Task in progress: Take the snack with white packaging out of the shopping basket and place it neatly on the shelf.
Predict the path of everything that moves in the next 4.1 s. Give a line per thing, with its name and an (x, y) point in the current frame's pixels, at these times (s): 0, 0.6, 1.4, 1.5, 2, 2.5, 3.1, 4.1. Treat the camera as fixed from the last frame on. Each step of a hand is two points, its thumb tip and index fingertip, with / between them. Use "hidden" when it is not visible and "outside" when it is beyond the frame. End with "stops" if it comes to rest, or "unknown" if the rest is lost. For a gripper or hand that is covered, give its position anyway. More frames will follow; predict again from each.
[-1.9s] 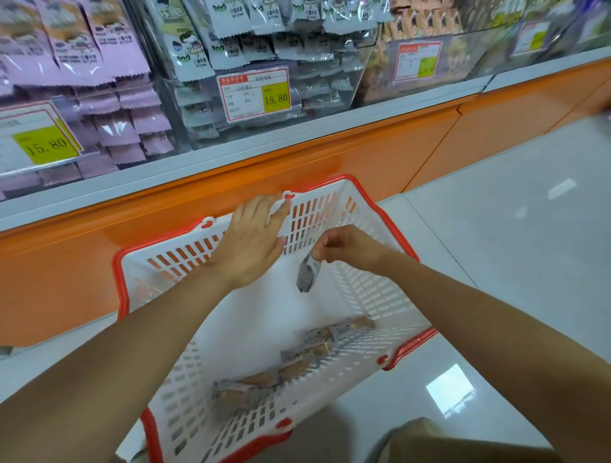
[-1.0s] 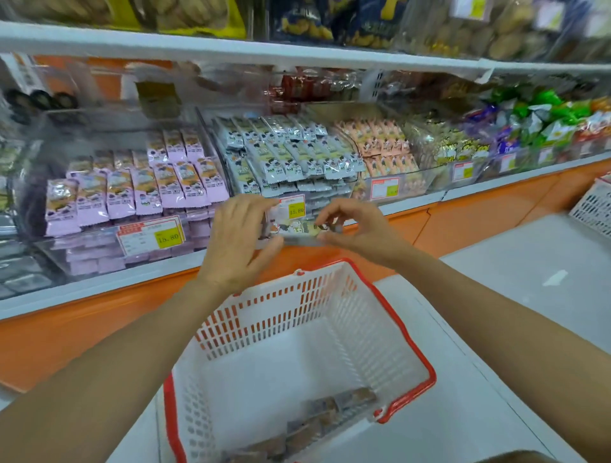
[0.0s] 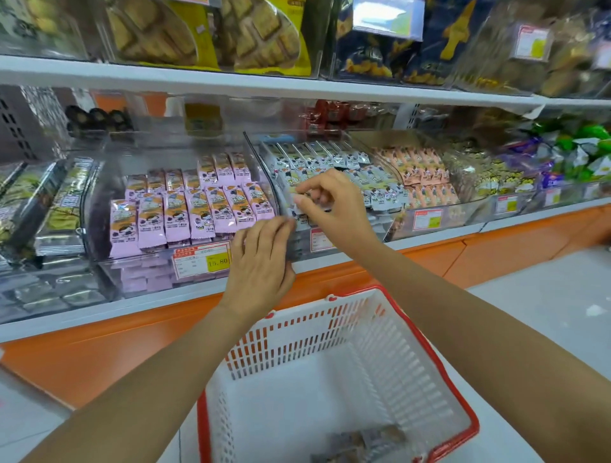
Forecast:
white snack packet: (383, 436) (383, 436) (372, 428) (372, 417) (342, 326) (353, 304) (373, 156) (355, 141)
left hand: (285, 258)/(284, 220) (299, 323)/(304, 284) (300, 323)/(302, 284) (301, 324)/(302, 283) (347, 345)/(343, 311) (345, 313)/(349, 294) (338, 194)/(319, 172) (334, 198)/(315, 175)
right hand: (298, 196)/(300, 195) (338, 353)/(342, 350) (363, 426)/(364, 426) (357, 410)/(360, 410) (359, 310)/(358, 313) (373, 312)/(368, 293) (395, 168)/(396, 159) (357, 144)/(365, 138)

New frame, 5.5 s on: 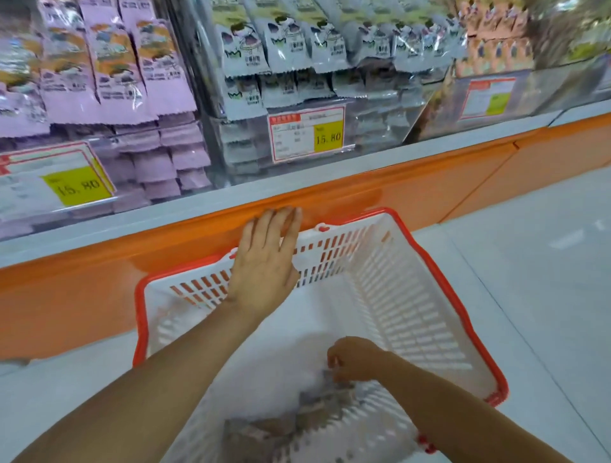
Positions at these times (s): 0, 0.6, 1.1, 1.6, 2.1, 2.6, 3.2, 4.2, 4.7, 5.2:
white snack packet: (336, 378) (340, 378) (336, 300) (369, 236) outside outside outside stops
white snack packet: hidden hidden (335, 399) (335, 399) hidden hidden hidden (341, 395) (332, 286) (345, 217)
left hand: (288, 264)/(289, 212) (289, 262)/(290, 210) (311, 275)/(311, 222) (359, 247)/(366, 217) (307, 41)/outside (281, 69)/(259, 5) (352, 164)/(369, 113) (279, 261)/(279, 210) (313, 277)/(314, 230) (336, 224)/(337, 216)
right hand: (337, 374)/(336, 366) (346, 369)/(345, 369) (340, 286)/(342, 285) (402, 213)/(380, 202) outside outside outside (345, 394)/(338, 376) (337, 272)/(340, 279) (367, 221)/(357, 194)

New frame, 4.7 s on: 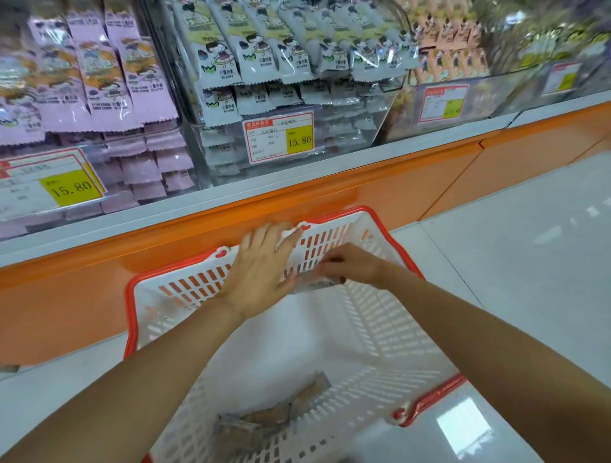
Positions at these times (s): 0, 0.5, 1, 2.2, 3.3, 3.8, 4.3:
white snack packet: (313, 281) (318, 213) (340, 110) outside stops
white snack packet: (309, 393) (309, 393) (309, 393) hidden (309, 393) (301, 363) (322, 240)
left hand: (294, 273)/(294, 229) (312, 221)/(313, 214) (288, 141)/(295, 140) (266, 128)/(262, 38) (260, 260)/(256, 214) (262, 261)/(257, 213) (319, 251)/(315, 222)
right hand: (318, 268)/(321, 274) (336, 215)/(329, 192) (368, 143)/(370, 106) outside (315, 380)/(315, 365) (316, 341)/(309, 343) (333, 228)/(330, 222)

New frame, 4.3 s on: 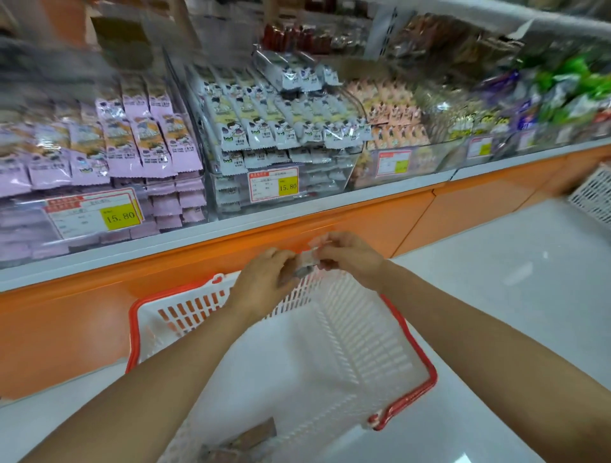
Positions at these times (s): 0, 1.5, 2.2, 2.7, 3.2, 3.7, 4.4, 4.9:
white snack packet: (305, 263) (262, 65) (265, 77) stops
white snack packet: (254, 435) (254, 435) (254, 435) (254, 435) (249, 432) (275, 319) (319, 212) (264, 71)
left hand: (303, 275)/(299, 251) (239, 172)/(228, 117) (262, 279)/(272, 252) (239, 291)/(240, 249) (241, 288)/(242, 247) (272, 304)/(271, 266) (315, 218)/(319, 206) (239, 178)/(218, 117)
right hand: (314, 255)/(311, 250) (256, 82)/(272, 72) (295, 224)/(293, 224) (262, 390)/(264, 382) (269, 416)/(265, 417) (289, 309)/(286, 308) (334, 235)/(334, 209) (279, 93)/(286, 75)

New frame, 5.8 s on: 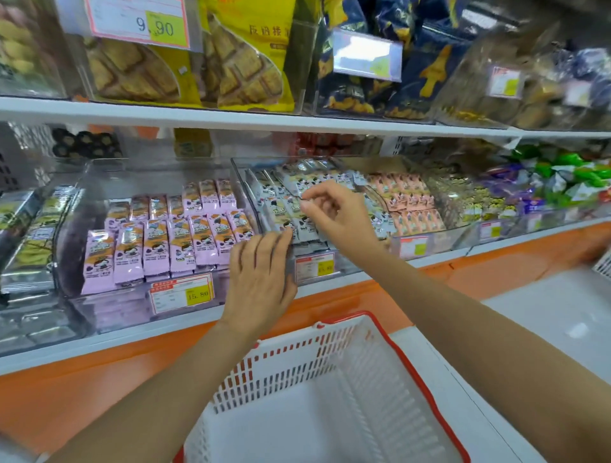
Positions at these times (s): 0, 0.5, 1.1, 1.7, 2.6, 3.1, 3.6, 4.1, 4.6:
white snack packet: outside outside outside (275, 460) (340, 331) (347, 219) (282, 173) (271, 176) (280, 176)
left hand: (286, 270)/(282, 230) (261, 368)/(270, 333) (254, 379)/(261, 342) (257, 376)/(263, 343) (333, 329)/(335, 318) (307, 263)/(304, 253) (277, 245)/(268, 216) (268, 219)/(263, 208) (272, 196)/(271, 175)
right hand: (304, 204)/(304, 201) (290, 361)/(291, 359) outside (290, 445)/(285, 444) (350, 352)/(348, 325) (360, 236)/(358, 216) (277, 174)/(287, 170) (273, 176)/(281, 170) (326, 183)/(316, 164)

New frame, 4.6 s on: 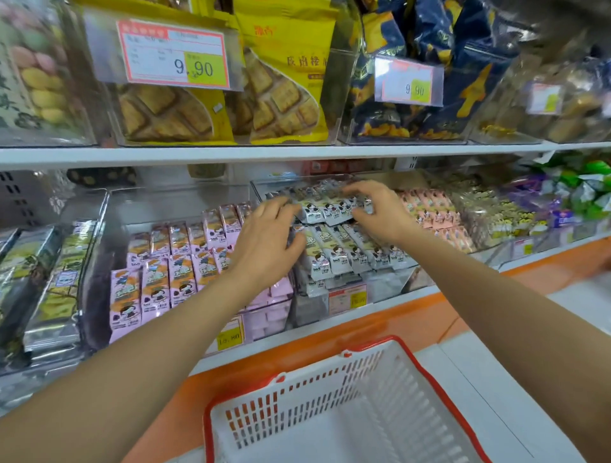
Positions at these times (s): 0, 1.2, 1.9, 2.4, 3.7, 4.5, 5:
left hand: (302, 228)/(299, 204) (355, 216)/(346, 188) (360, 217)/(349, 193) (362, 211)/(344, 188) (408, 267)/(375, 225) (368, 268)/(339, 234) (318, 255)/(293, 227)
right hand: (355, 210)/(343, 190) (364, 214)/(350, 187) (361, 211)/(348, 187) (358, 210)/(342, 189) (397, 248)/(375, 219) (391, 255)/(365, 231) (356, 254)/(330, 224)

